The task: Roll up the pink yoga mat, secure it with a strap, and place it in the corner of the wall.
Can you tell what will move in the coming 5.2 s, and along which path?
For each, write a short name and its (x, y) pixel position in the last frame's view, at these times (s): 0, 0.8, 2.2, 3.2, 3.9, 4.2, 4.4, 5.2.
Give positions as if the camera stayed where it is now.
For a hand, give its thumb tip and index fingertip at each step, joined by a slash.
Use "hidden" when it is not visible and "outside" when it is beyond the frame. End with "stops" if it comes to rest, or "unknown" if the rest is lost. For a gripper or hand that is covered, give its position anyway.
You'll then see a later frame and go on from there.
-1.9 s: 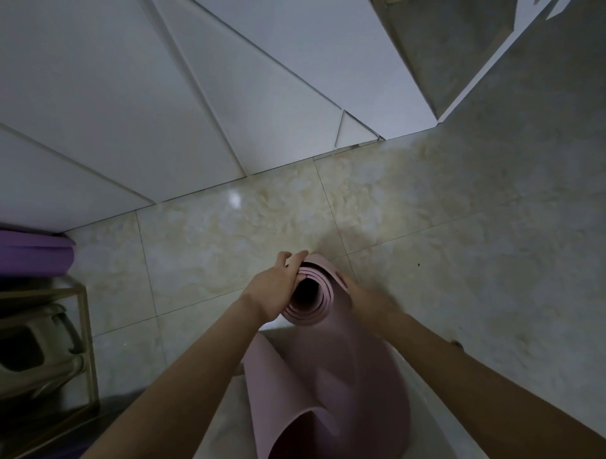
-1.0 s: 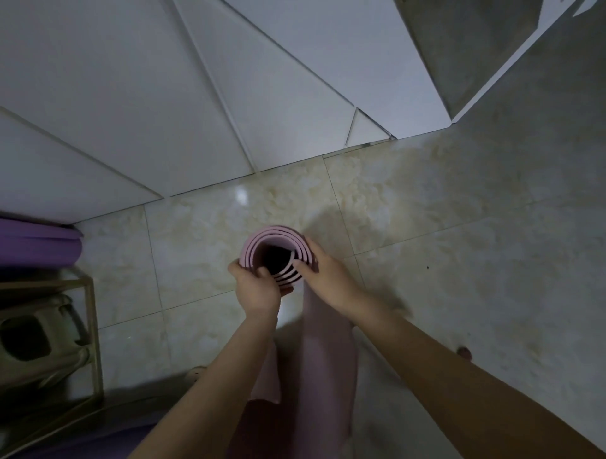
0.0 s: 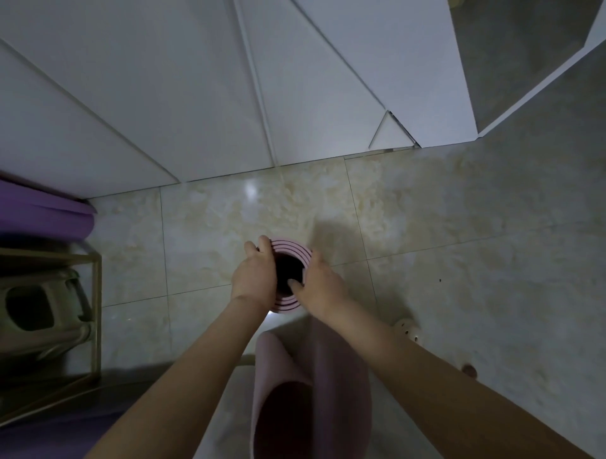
pink yoga mat: (295, 305) (303, 304) (302, 288) (295, 270) (334, 269) (330, 285) (328, 293) (305, 266)
left hand: (260, 267)/(258, 241) (273, 257)/(268, 258) (276, 258)/(269, 225) (271, 256)/(259, 254) (323, 241)/(310, 199) (328, 256)/(337, 219) (308, 256)/(317, 230) (274, 254)/(271, 246)
right hand: (289, 277)/(309, 251) (304, 263)/(310, 249) (306, 253)/(312, 239) (326, 260)/(320, 229) (340, 238)/(343, 218) (324, 258)/(332, 232) (327, 269)/(341, 247) (340, 244)/(339, 231)

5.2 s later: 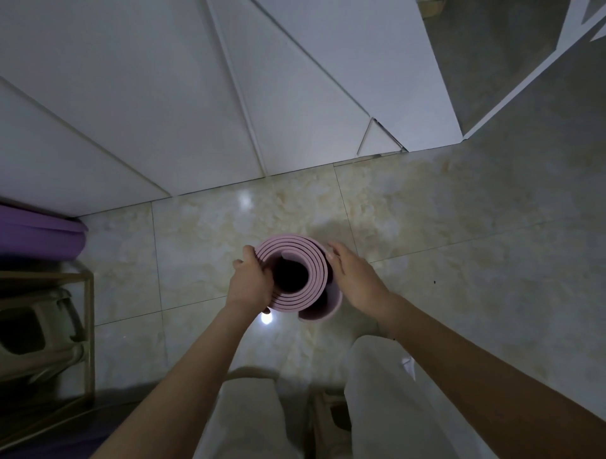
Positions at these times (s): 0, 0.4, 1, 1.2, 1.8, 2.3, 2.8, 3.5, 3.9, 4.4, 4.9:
pink yoga mat: (294, 275) (298, 276) (296, 266) (294, 273) (272, 270) (199, 297) (66, 347) (61, 428) (68, 428) (65, 409) (78, 391)
left hand: (262, 265)/(258, 257) (266, 267)/(258, 257) (285, 269)/(260, 236) (293, 273)/(283, 224) (245, 259)/(244, 233) (179, 307)/(168, 300) (83, 384)/(48, 375) outside outside outside outside
right hand: (327, 252)/(325, 238) (337, 278)/(326, 261) (317, 267)/(326, 229) (303, 267)/(308, 227) (278, 249)/(292, 229) (205, 275)/(195, 249) (80, 343)/(52, 320) outside/(55, 434) outside/(58, 434) (82, 425)/(61, 403) (100, 402)/(77, 379)

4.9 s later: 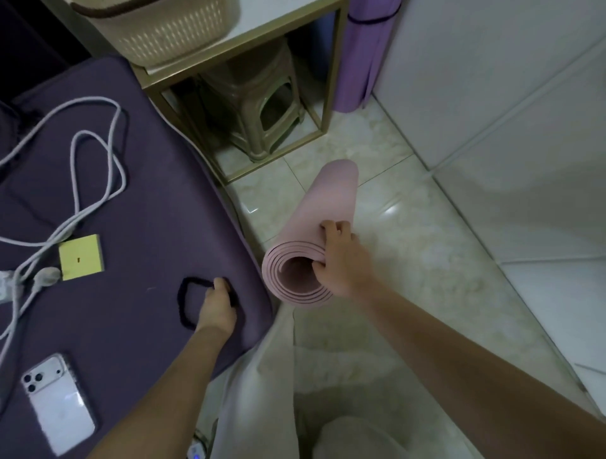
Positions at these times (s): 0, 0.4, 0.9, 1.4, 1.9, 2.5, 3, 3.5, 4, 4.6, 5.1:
pink yoga mat: (315, 229) (322, 233) (345, 231) (385, 242) (362, 262) (363, 263) (376, 242) (386, 230) (391, 235) (406, 241) (399, 236)
black elastic strap: (201, 299) (203, 301) (290, 204) (391, 166) (393, 211) (423, 236) (432, 230) (407, 229) (400, 229) (409, 249) (398, 261)
left hand: (224, 305)/(223, 293) (235, 306)/(226, 289) (322, 230)/(319, 227) (395, 211)/(397, 196) (374, 240)/(390, 219) (378, 244)/(393, 223) (387, 217)/(400, 191) (393, 202)/(407, 176) (397, 208)/(409, 181) (385, 277)/(387, 243) (358, 247)/(367, 256)
right hand: (315, 258)/(323, 221) (329, 266)/(334, 229) (366, 258)/(370, 232) (402, 231)/(411, 216) (393, 213)/(375, 201) (435, 246)/(453, 283) (431, 255)/(407, 284) (418, 267)/(412, 290) (406, 232)/(390, 272) (425, 230)/(411, 272) (443, 220)/(425, 266)

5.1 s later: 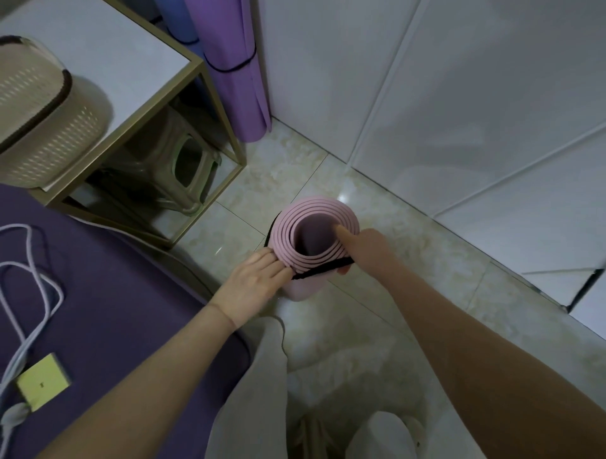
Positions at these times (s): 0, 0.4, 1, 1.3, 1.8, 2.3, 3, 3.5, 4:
pink yoga mat: (310, 246) (324, 243) (306, 244) (304, 252) (292, 273) (290, 269) (308, 246) (342, 224) (378, 235)
black elastic strap: (308, 271) (322, 286) (296, 276) (305, 293) (325, 288) (331, 273) (325, 255) (320, 242) (358, 244)
left hand: (277, 271)/(286, 276) (294, 302)/(318, 283) (254, 227)/(260, 229) (289, 239)/(287, 200) (280, 248)/(278, 228) (286, 246)/(287, 232) (299, 225)/(301, 207) (303, 191)/(314, 205) (351, 217)/(352, 231)
right hand: (334, 222)/(340, 260) (343, 222)/(360, 254) (325, 225)/(335, 264) (346, 231)/(331, 269) (329, 262)/(322, 264) (332, 263)/(337, 267) (344, 216)/(340, 218) (346, 232)/(351, 228) (369, 233)/(379, 233)

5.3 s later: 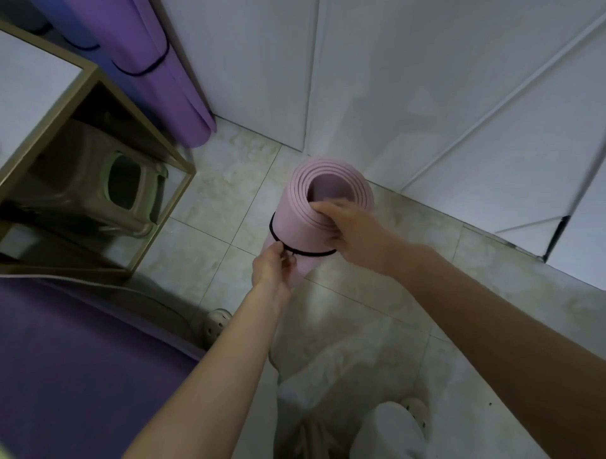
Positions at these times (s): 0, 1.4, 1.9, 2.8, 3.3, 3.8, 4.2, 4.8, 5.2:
pink yoga mat: (311, 220) (304, 247) (312, 217) (295, 214) (308, 233) (302, 220) (311, 211) (313, 218) (327, 219)
black elastic strap: (292, 249) (291, 277) (299, 256) (273, 266) (296, 256) (283, 251) (295, 244) (283, 258) (296, 257)
left hand: (285, 247)/(290, 248) (265, 252)/(268, 258) (288, 245)/(293, 252) (259, 266)/(254, 265) (290, 246)/(292, 259) (275, 250)/(286, 255) (286, 229)/(295, 247) (268, 253)/(271, 249) (275, 245)/(281, 251)
right hand: (334, 240)/(313, 207) (293, 217)/(325, 230) (296, 223)/(310, 198) (280, 220)/(286, 169) (317, 178)/(347, 183) (308, 234)/(326, 207) (316, 218)/(337, 191) (317, 200)/(346, 172) (342, 166)/(378, 149)

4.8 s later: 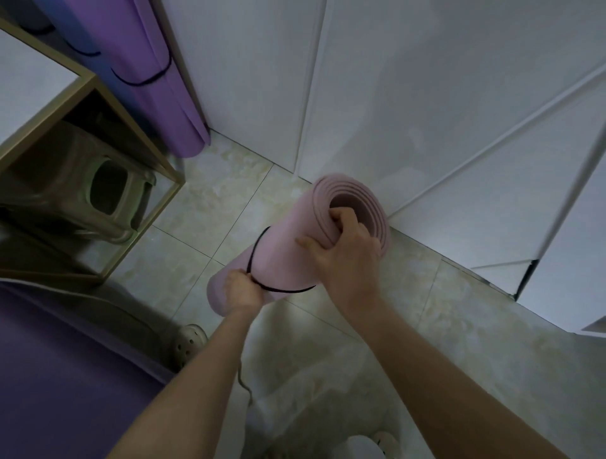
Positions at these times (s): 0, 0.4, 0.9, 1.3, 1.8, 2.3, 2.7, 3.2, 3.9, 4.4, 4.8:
pink yoga mat: (292, 250) (305, 252) (306, 246) (298, 248) (310, 223) (307, 239) (316, 245) (323, 240) (302, 258) (318, 241) (310, 245)
black elastic strap: (260, 283) (273, 283) (280, 268) (272, 267) (280, 250) (257, 260) (258, 271) (265, 273) (258, 265) (264, 243) (268, 276)
left hand: (247, 276)/(249, 273) (254, 269)/(259, 277) (290, 276)/(295, 285) (258, 259)/(264, 261) (275, 248)/(282, 260) (248, 266)/(244, 265) (255, 280)/(256, 283) (256, 243)/(257, 256) (254, 277)/(255, 278) (243, 264)/(240, 260) (259, 240)/(264, 246)
right hand: (298, 233)/(328, 208) (324, 204)/(360, 190) (343, 193)/(368, 202) (337, 267)/(355, 240) (320, 214)/(343, 193) (334, 230)/(355, 218) (339, 250)/(365, 232) (358, 284)/(367, 251) (340, 236)/(358, 234) (347, 268)/(355, 238) (343, 275)/(344, 245)

